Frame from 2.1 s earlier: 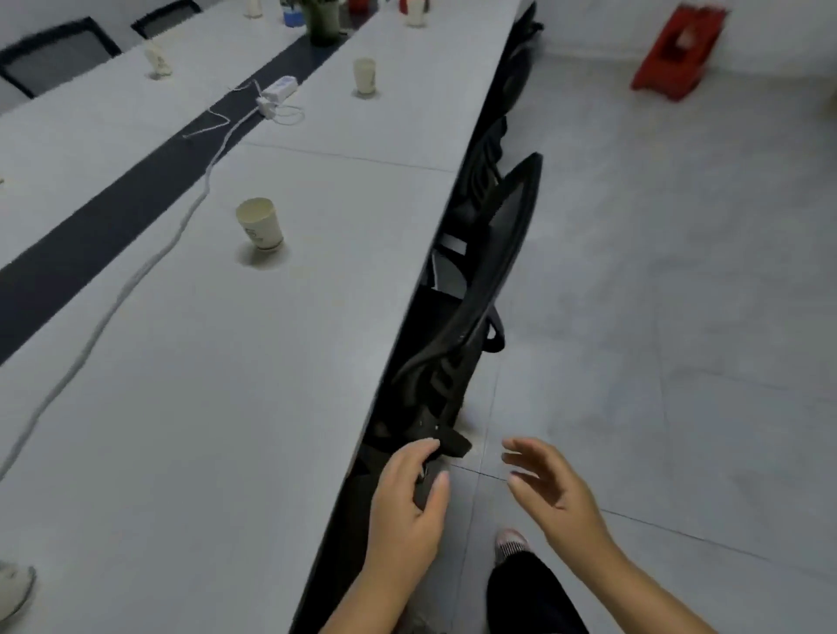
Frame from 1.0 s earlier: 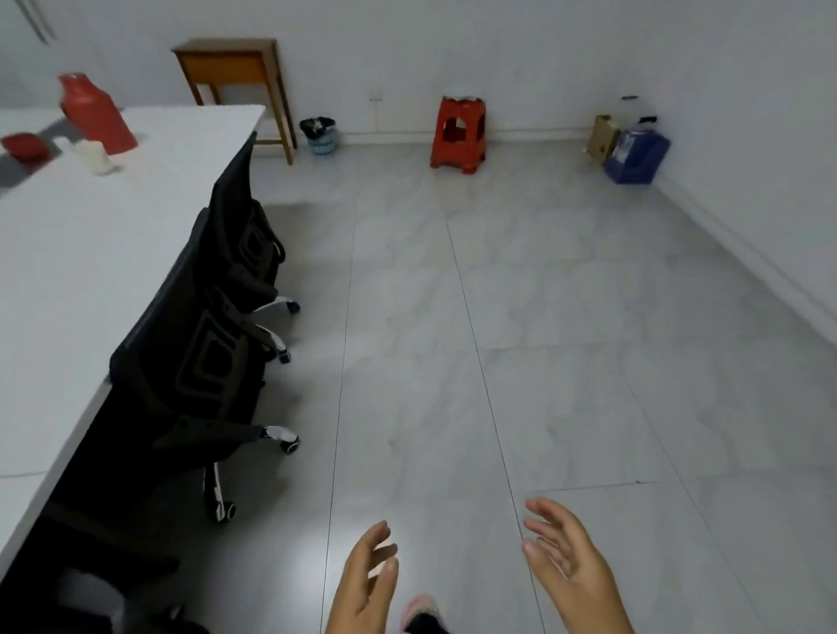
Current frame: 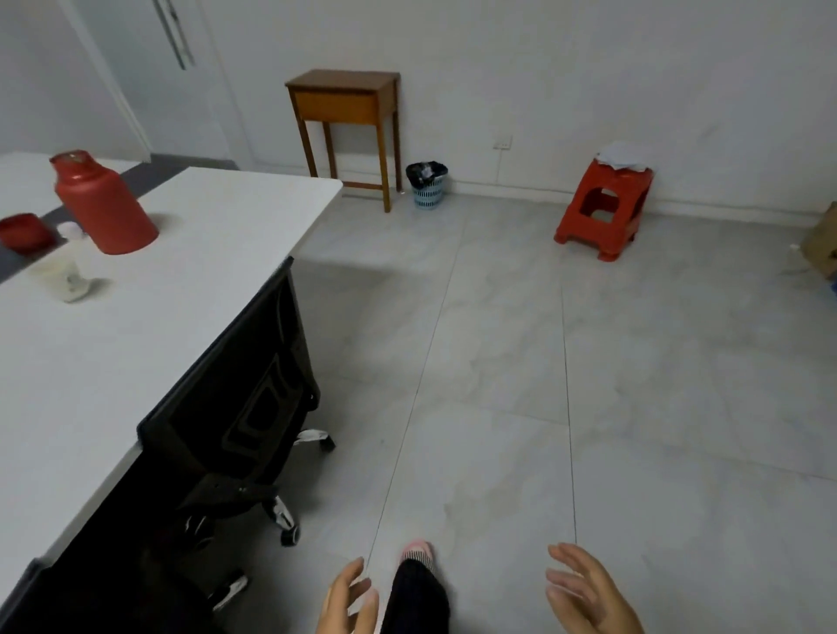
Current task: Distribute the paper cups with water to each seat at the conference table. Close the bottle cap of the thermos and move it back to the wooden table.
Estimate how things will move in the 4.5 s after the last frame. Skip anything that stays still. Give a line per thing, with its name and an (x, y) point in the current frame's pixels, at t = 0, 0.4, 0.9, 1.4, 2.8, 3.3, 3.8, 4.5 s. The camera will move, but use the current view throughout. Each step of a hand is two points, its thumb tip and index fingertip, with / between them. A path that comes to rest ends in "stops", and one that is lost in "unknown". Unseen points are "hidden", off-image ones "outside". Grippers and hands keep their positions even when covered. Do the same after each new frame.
white thermos stopper: (71, 231) (71, 231) (71, 231) (71, 231) (71, 231) (71, 231) (66, 232) (34, 159)
left hand: (372, 594)/(373, 562) (380, 321)/(378, 304) (390, 213)/(384, 206) (346, 161)/(340, 154) (207, 158)/(197, 156) (148, 169)/(139, 164) (97, 174)/(107, 177) (92, 159)/(77, 169)
right hand: (539, 597)/(544, 557) (466, 324)/(468, 302) (451, 192)/(449, 176) (379, 139)/(375, 126) (199, 141)/(186, 132) (110, 164)/(97, 164) (80, 223)/(45, 231) (58, 158)/(27, 149)

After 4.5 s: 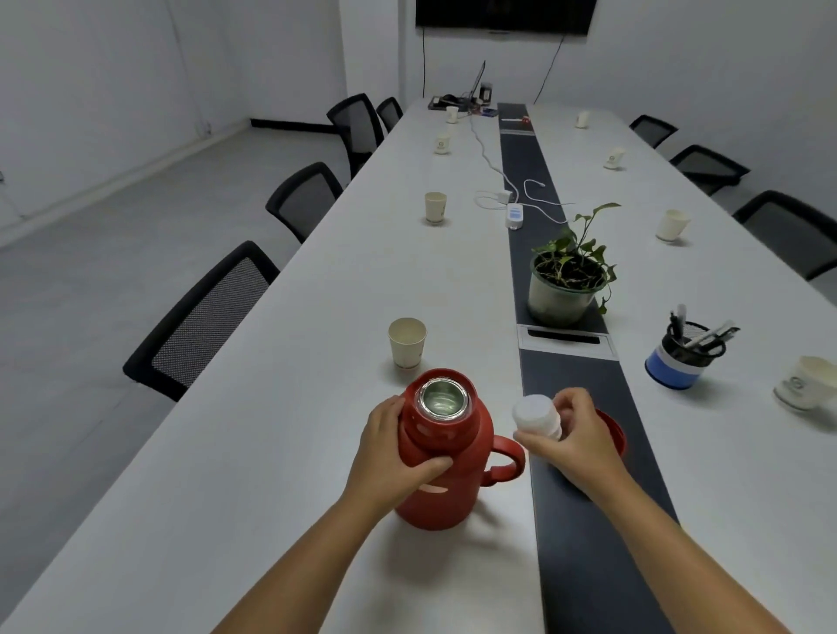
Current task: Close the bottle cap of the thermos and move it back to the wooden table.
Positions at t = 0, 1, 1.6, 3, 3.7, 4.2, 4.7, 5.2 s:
white thermos stopper: (536, 417) (444, 388) (443, 397) (437, 399) (437, 399) hidden hidden hidden
red cup-shaped thermos cap: (611, 435) (611, 435) (611, 435) (585, 454) (491, 364) (445, 400) (435, 410) (437, 412)
left hand: (450, 462)/(419, 393) (435, 460)/(408, 388) (439, 462)/(409, 392) (459, 432)/(435, 380) (450, 435)/(430, 384) (426, 465)/(409, 408) (418, 467)/(397, 403) (420, 470)/(398, 397)
right hand: (508, 439)/(542, 407) (435, 401)/(442, 374) (446, 401)/(450, 388) (574, 469)/(599, 471) (481, 419)/(496, 311) (422, 409)/(417, 333) (434, 430)/(385, 371) (431, 444)/(400, 364)

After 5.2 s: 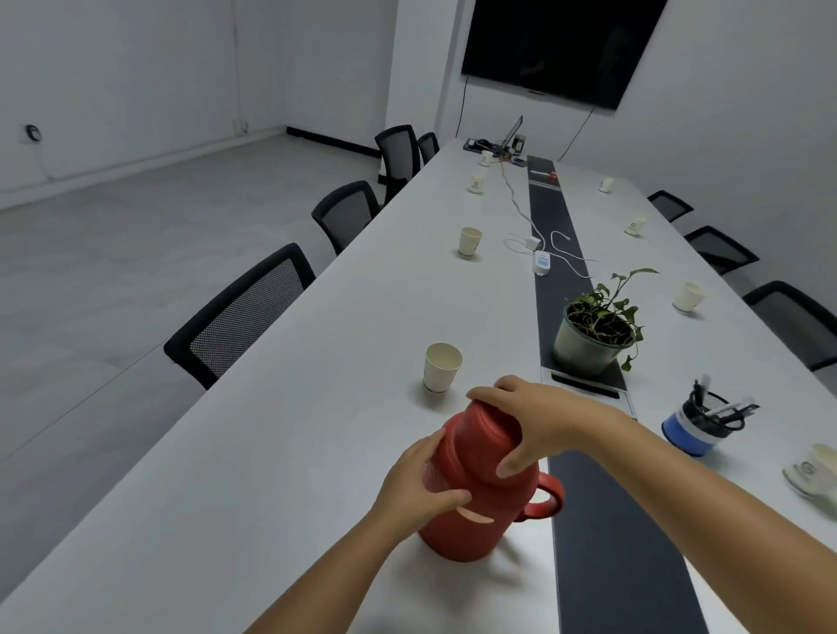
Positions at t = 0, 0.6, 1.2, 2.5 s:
left hand: (474, 495)/(456, 421) (483, 509)/(464, 424) (482, 508)/(466, 424) (482, 512)/(466, 434)
right hand: (490, 471)/(461, 388) (477, 393)/(532, 422) (525, 480)/(471, 397) (500, 470)/(477, 393)

